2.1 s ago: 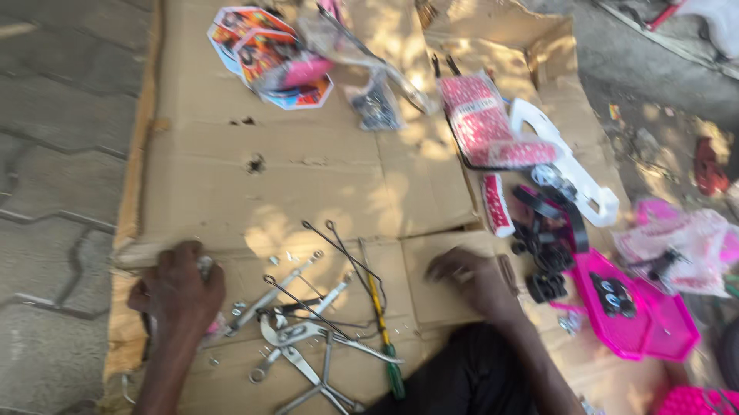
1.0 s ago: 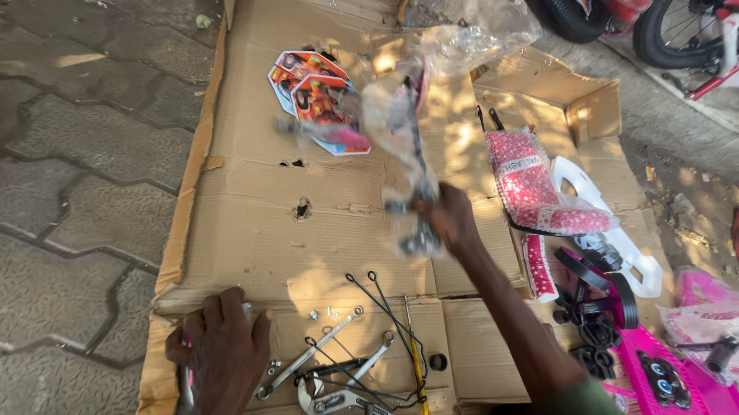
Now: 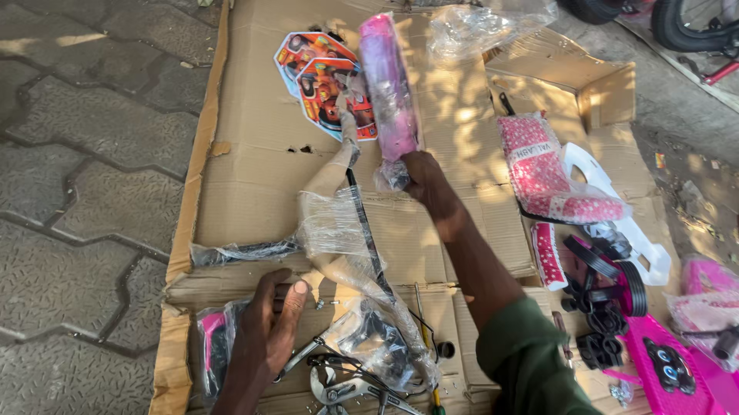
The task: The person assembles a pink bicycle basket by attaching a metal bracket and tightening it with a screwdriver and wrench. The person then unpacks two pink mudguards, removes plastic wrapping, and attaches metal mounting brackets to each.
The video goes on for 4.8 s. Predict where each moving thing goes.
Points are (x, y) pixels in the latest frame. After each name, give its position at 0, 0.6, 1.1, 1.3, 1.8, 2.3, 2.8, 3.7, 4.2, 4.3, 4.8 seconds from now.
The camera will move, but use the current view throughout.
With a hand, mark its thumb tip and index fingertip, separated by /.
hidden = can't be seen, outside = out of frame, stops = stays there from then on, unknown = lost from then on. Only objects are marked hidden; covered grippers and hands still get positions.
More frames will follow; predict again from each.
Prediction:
long pink mudguard: (387, 86) (304, 260) (308, 296) (313, 310) (309, 288) (329, 237) (321, 235) stops
short pink mudguard: (393, 110) (317, 276) (345, 337) (347, 353) (336, 324) (338, 266) (331, 288) stops
octagonal cartoon cards: (326, 84) (326, 84) (337, 109) (343, 118) (399, 130) (499, 260) (380, 278) outside (603, 390) (609, 402) outside
left hand: (300, 288)/(287, 275) (267, 277)/(297, 266) (298, 340)/(290, 329) (298, 348)/(290, 339) (278, 327)/(275, 324) (274, 254)/(292, 281) (305, 282)/(307, 265) (280, 250)/(281, 249) (285, 238)/(288, 240) (285, 232)/(286, 235) (288, 207)/(275, 205)
right hand: (395, 165)/(390, 158) (448, 334)/(416, 272) (351, 95)/(363, 78) (333, 98)/(348, 104) (407, 115)/(423, 110) (478, 275)/(475, 267) (409, 302)/(410, 279) outside (606, 411)/(608, 398) (596, 401)/(605, 391) outside

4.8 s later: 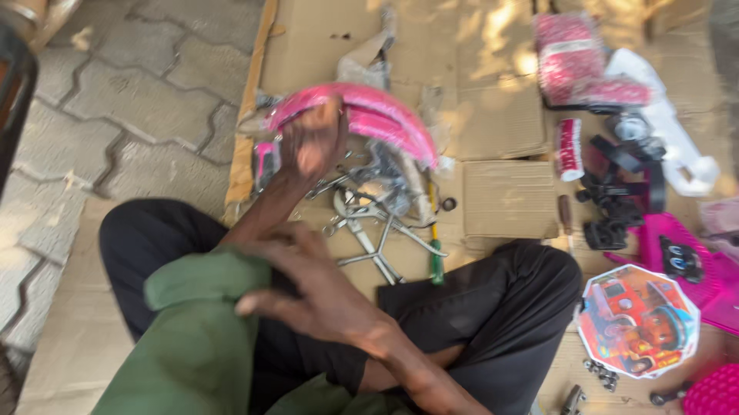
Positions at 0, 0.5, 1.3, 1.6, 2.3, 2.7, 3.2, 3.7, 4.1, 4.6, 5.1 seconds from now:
long pink mudguard: (356, 98) (356, 98) (356, 98) (356, 98) (349, 97) (344, 124) (304, 163) (293, 167) (295, 151) (392, 118) (362, 94)
short pink mudguard: (364, 123) (364, 123) (364, 123) (364, 123) (364, 123) (364, 123) (364, 123) (362, 131) (368, 125) (344, 106) (344, 106)
left hand: (344, 116)/(333, 115) (334, 112)/(330, 109) outside unknown
right hand: (245, 306)/(252, 248) (196, 319)/(191, 322) (214, 304)/(217, 268) (225, 333)/(219, 288) (384, 156)/(416, 101) (366, 176)/(409, 137) (364, 215)/(376, 179) (403, 172)/(428, 140) (419, 166)/(444, 133) (472, 86)/(457, 85) (461, 159)/(472, 152)

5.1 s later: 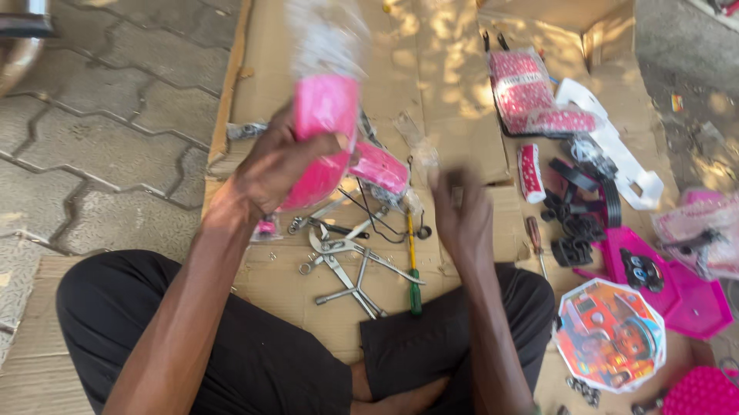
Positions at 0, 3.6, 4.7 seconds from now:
long pink mudguard: (320, 144) (371, 145) (356, 123)
yellow and green screwdriver: (413, 267) hidden (487, 17)
left hand: (341, 140)/(347, 99) (403, 41)/(401, 68) (391, 137)/(384, 126)

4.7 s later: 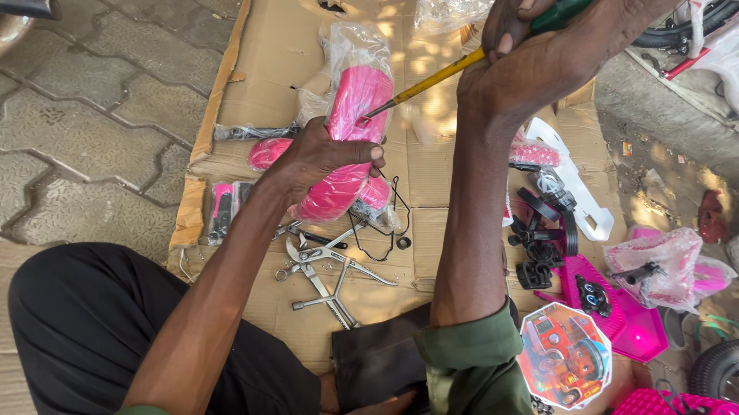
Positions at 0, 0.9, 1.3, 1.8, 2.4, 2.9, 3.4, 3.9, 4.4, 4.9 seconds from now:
long pink mudguard: (350, 138) (289, 156) (278, 141) (279, 128) (277, 131) (272, 127) (275, 155) (263, 166) (260, 166) (273, 168)
yellow and green screwdriver: (473, 58) (411, 247) (402, 237) stops
Y-shaped socket wrench: (334, 299) (334, 299) (334, 313) (428, 245) stops
silver slip-joint pliers: (307, 257) (307, 257) (307, 257) (307, 257) (305, 267) (351, 240) (374, 213) (368, 217) (371, 220) (369, 228)
left hand: (378, 155)/(371, 144) (304, 131)/(313, 115) (282, 85)/(301, 86) (324, 131)/(302, 134) (321, 146)/(294, 151) (322, 136)/(297, 149) (331, 175)/(310, 175) (335, 200)/(319, 189) (331, 194)/(321, 188) (347, 194)/(341, 182)
right hand: outside (371, 240)/(374, 224) (357, 307)/(346, 291) (362, 299)/(377, 270) (329, 305)/(349, 275) (360, 288)/(348, 277) (384, 271)/(355, 250) (380, 274)/(343, 256) (367, 269)/(336, 261) (309, 262)/(304, 272)

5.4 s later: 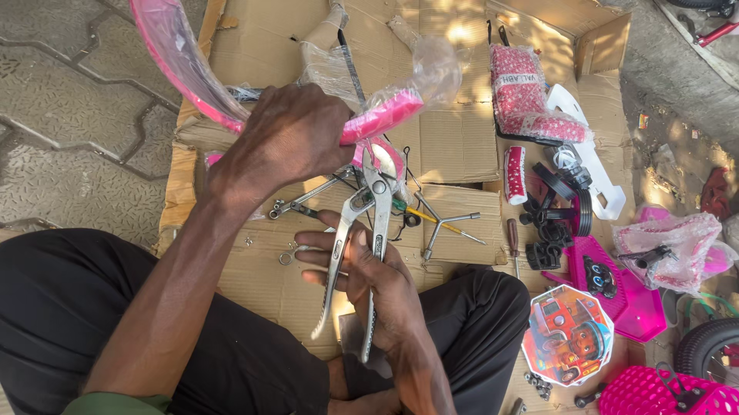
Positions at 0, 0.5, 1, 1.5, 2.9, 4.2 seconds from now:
long pink mudguard: (248, 124) (258, 111) (269, 98) (470, 109) (247, 127) (231, 92)
silver slip-joint pliers: (376, 190) (382, 196) (327, 232) stops
left hand: (348, 151)/(325, 140) (345, 107)/(322, 101) outside (347, 135)/(357, 146) (277, 159)/(273, 148) (282, 133)/(274, 102)
right hand: (358, 233)/(325, 220) (370, 238)/(352, 223) (368, 211)/(370, 186) (534, 92)/(527, 73) (339, 191)/(334, 181) (332, 204)/(330, 195)

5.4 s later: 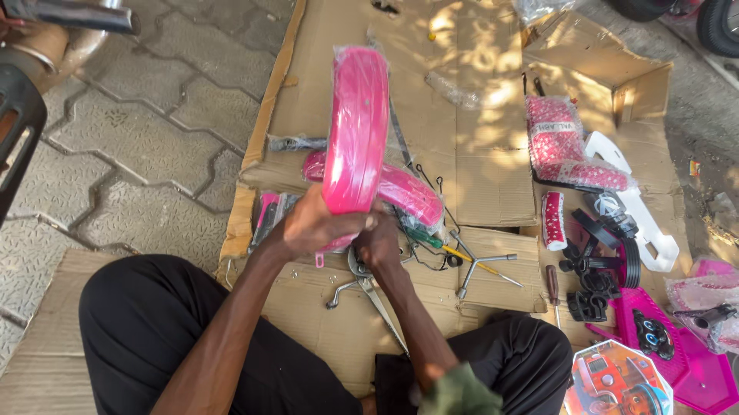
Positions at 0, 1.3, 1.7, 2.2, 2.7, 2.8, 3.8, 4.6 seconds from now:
long pink mudguard: (354, 144) (378, 155) (394, 165) (398, 164) (403, 184) (405, 185) (417, 177) (339, 272)
small silver bolt: hidden (402, 247) (431, 176) (423, 173) (434, 178) (429, 179) hidden hidden
left hand: (368, 225)/(372, 209) (375, 231)/(379, 219) (384, 246)/(389, 233) (392, 236)/(383, 224) (386, 152)/(380, 192) (384, 156)/(383, 197) (421, 222)/(412, 165) (367, 208)/(376, 176)
right hand: (366, 212)/(357, 214) (407, 245)/(406, 240) (445, 185)/(440, 176) (425, 181)/(427, 174) (435, 188)/(435, 182) (436, 188)/(436, 180) (439, 175)/(439, 164) (395, 181)/(419, 147)

